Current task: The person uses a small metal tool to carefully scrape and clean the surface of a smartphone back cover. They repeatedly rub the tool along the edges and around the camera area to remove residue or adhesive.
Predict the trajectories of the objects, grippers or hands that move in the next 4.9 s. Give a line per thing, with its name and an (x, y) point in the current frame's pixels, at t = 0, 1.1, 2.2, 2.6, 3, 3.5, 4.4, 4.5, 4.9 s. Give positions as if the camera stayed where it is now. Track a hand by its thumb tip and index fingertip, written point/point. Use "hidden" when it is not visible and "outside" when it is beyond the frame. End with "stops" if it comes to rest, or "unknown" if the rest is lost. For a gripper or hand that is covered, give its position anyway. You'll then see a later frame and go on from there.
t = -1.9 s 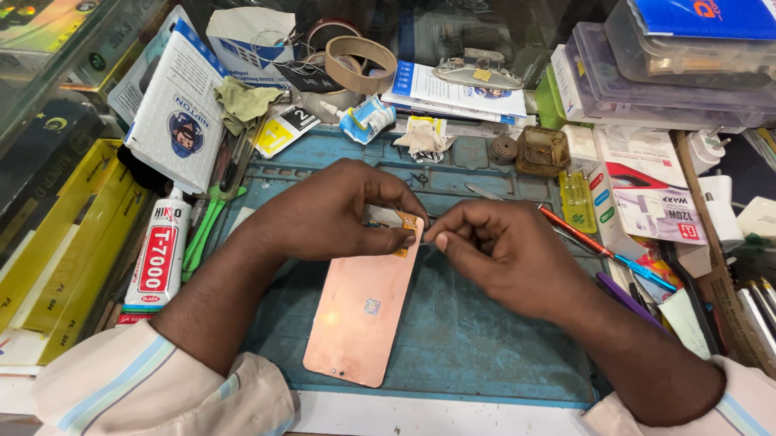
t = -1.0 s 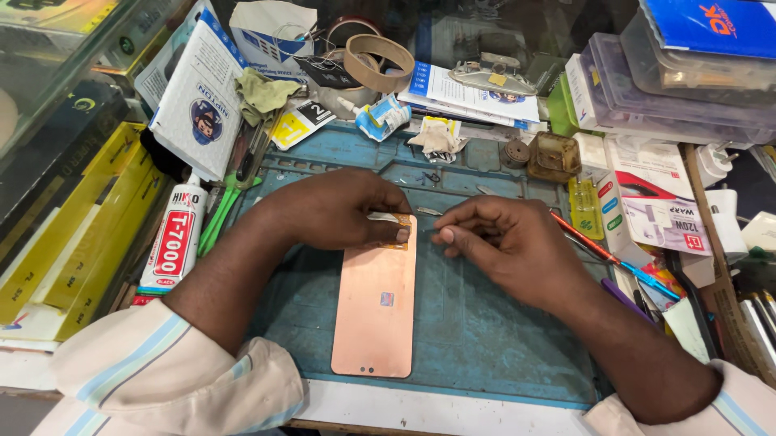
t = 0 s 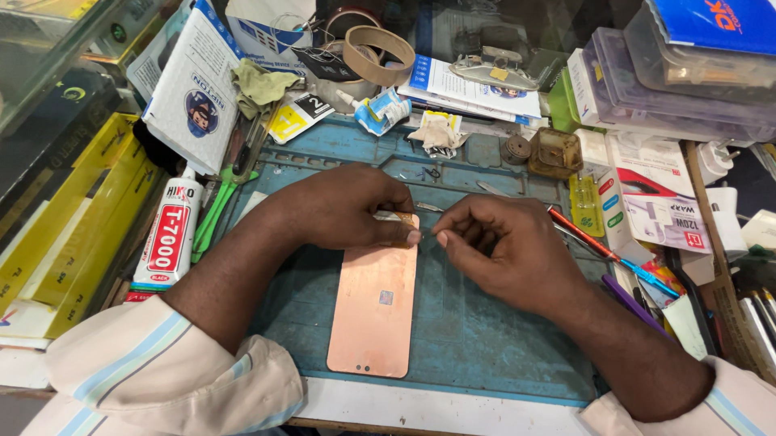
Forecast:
copper-colored phone panel: (375, 291) (383, 296) (377, 308) (381, 312) (380, 309) (372, 308) (357, 302) stops
small thin metal blade: (429, 234) (438, 231) (433, 250) (438, 240) (438, 250) (424, 276) (397, 311) (397, 317) (388, 335)
left hand: (417, 245)/(406, 222) (418, 269)/(413, 225) (413, 279)/(408, 235) (418, 284)/(413, 241) (417, 280)/(414, 237) (406, 280)/(405, 236) (387, 274)/(388, 231) (387, 274)/(388, 231) (382, 276)/(382, 235)
right hand: (441, 241)/(440, 234) (449, 233)/(443, 234) (443, 253)/(440, 255) (449, 244)/(445, 245) (445, 255)/(442, 256) (432, 282)/(432, 282) (405, 317)/(402, 306) (404, 321)/(403, 312) (395, 338)/(392, 331)

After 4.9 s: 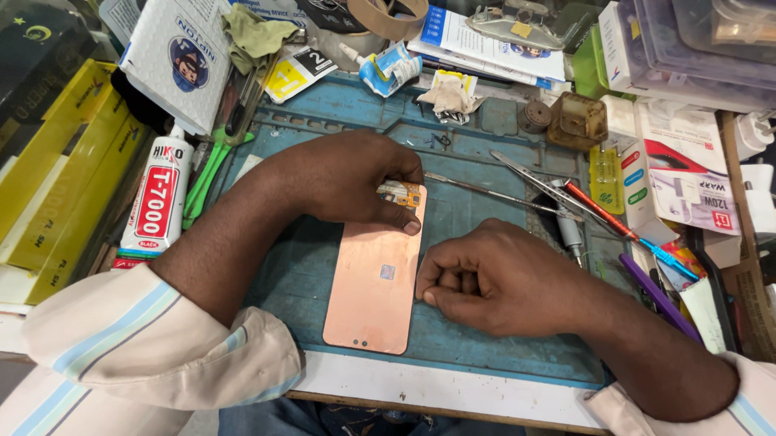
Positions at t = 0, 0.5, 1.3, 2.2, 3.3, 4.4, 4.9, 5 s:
copper-colored phone panel: (376, 265) (367, 268) (345, 251) (341, 259) (343, 263) (329, 270) stops
small thin metal blade: (421, 300) (408, 308) hidden hidden (410, 285) (389, 299) (389, 309) (388, 311)
left hand: (412, 234)/(410, 189) (400, 239)/(400, 197) (369, 209)/(358, 171) (365, 249)/(357, 173) (364, 259)/(363, 177) (346, 270)/(335, 179) stops
right hand: (430, 304)/(426, 295) (416, 311)/(413, 302) (418, 254)/(397, 242) (428, 261)/(413, 240) (423, 300)/(411, 278) (399, 304)/(395, 295) (399, 315)/(391, 300) (400, 319)/(392, 304)

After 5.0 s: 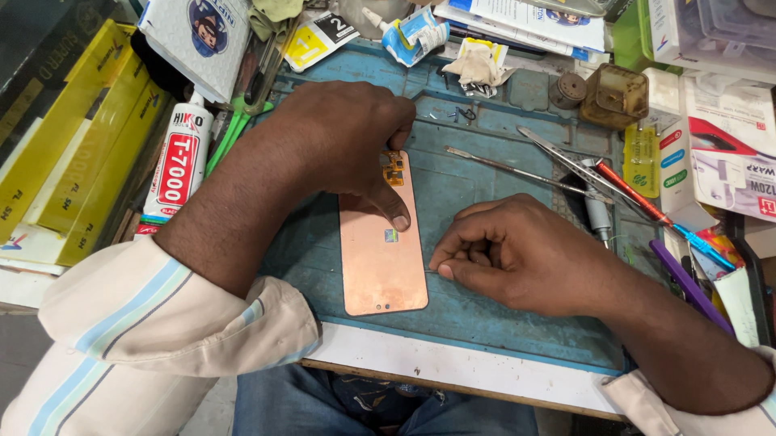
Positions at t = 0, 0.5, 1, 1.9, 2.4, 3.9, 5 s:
copper-colored phone panel: (378, 230) (375, 231) (373, 233) (373, 232) (383, 229) (367, 245) (369, 240)
small thin metal blade: (433, 270) (430, 290) (426, 305) hidden hidden hidden (474, 222)
left hand: (394, 232)/(386, 146) (391, 230)/(383, 147) (386, 230)/(377, 147) (377, 247)/(394, 162) (387, 261)/(399, 186) (392, 271)/(382, 201) (412, 263)/(404, 204)
right hand: (445, 277)/(436, 265) (440, 296)/(429, 283) (443, 311)/(427, 300) (477, 228)/(468, 218) (499, 174)/(475, 154) (544, 201)/(550, 205) (485, 228)/(478, 215)

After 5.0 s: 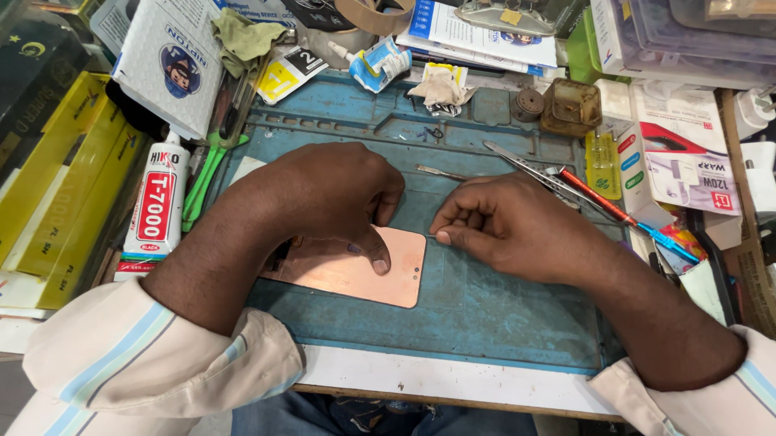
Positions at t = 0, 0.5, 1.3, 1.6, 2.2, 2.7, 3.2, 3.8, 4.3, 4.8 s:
small thin metal blade: (432, 236) (429, 239) (427, 250) (426, 254) (424, 264) (421, 274) (420, 276) (416, 285) (416, 281) (418, 287)
right hand: (440, 240)/(435, 230) (435, 242)/(434, 236) (435, 257)/(429, 244) (435, 261)/(427, 247) (434, 271)/(426, 256) (432, 282)/(422, 264) (432, 283)/(420, 268) (429, 290)/(418, 277) (430, 286)/(419, 272) (429, 294)/(417, 279)

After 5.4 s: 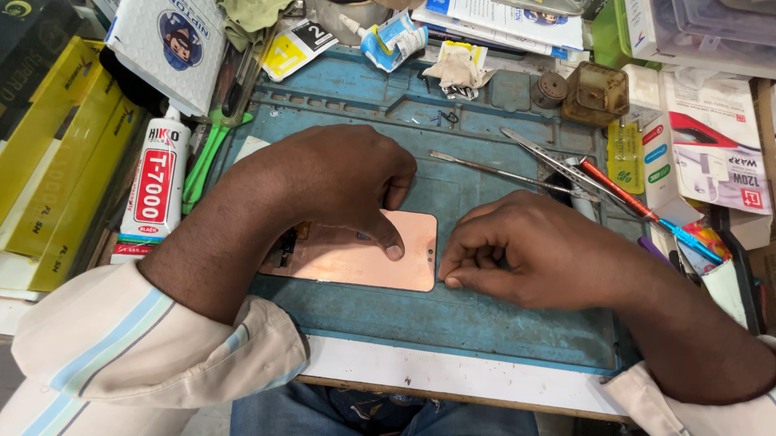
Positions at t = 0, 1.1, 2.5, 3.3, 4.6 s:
copper-colored phone panel: (349, 243) (362, 240) (367, 235) (367, 238) (371, 242)
small thin metal blade: (441, 282) hidden (465, 215) (466, 219) (464, 210)
left hand: (393, 262)/(378, 208) (402, 225)/(366, 188) (412, 247)/(390, 189) (413, 247)/(391, 190) (422, 241)/(378, 194)
right hand: (457, 290)/(443, 274) (483, 224)/(469, 210) (481, 221)/(467, 208) (478, 225)/(472, 211) (480, 217)/(467, 204)

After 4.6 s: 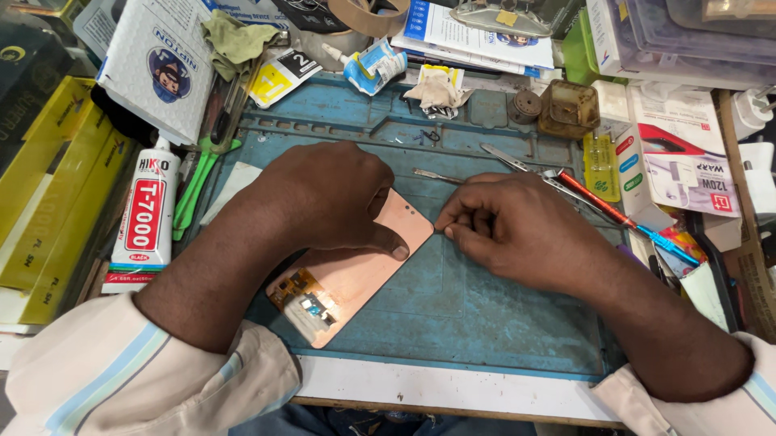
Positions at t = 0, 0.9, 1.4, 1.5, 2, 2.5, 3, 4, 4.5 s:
copper-colored phone panel: (350, 265) (388, 269) (401, 273) (402, 272) (403, 269) (403, 270) (408, 270) (425, 253) (427, 238)
small thin metal blade: (439, 231) (440, 202) (450, 203) (452, 201) (453, 206) (454, 203) (459, 203) (476, 183) (474, 175)
left hand: (399, 263)/(356, 220) (409, 236)/(371, 252) (385, 241)/(372, 208) (391, 250)/(375, 203) (396, 251)/(374, 199) (393, 249)/(375, 199) (403, 249)/(381, 198) (445, 208)/(382, 188) (449, 197)/(392, 176)
right hand: (454, 237)/(441, 225) (451, 209)/(446, 195) (463, 213)/(455, 197) (466, 210)/(461, 198) (468, 211)/(462, 205) (469, 208)/(463, 203) (472, 207)/(469, 200) (494, 189)/(486, 183) (489, 179)/(484, 172)

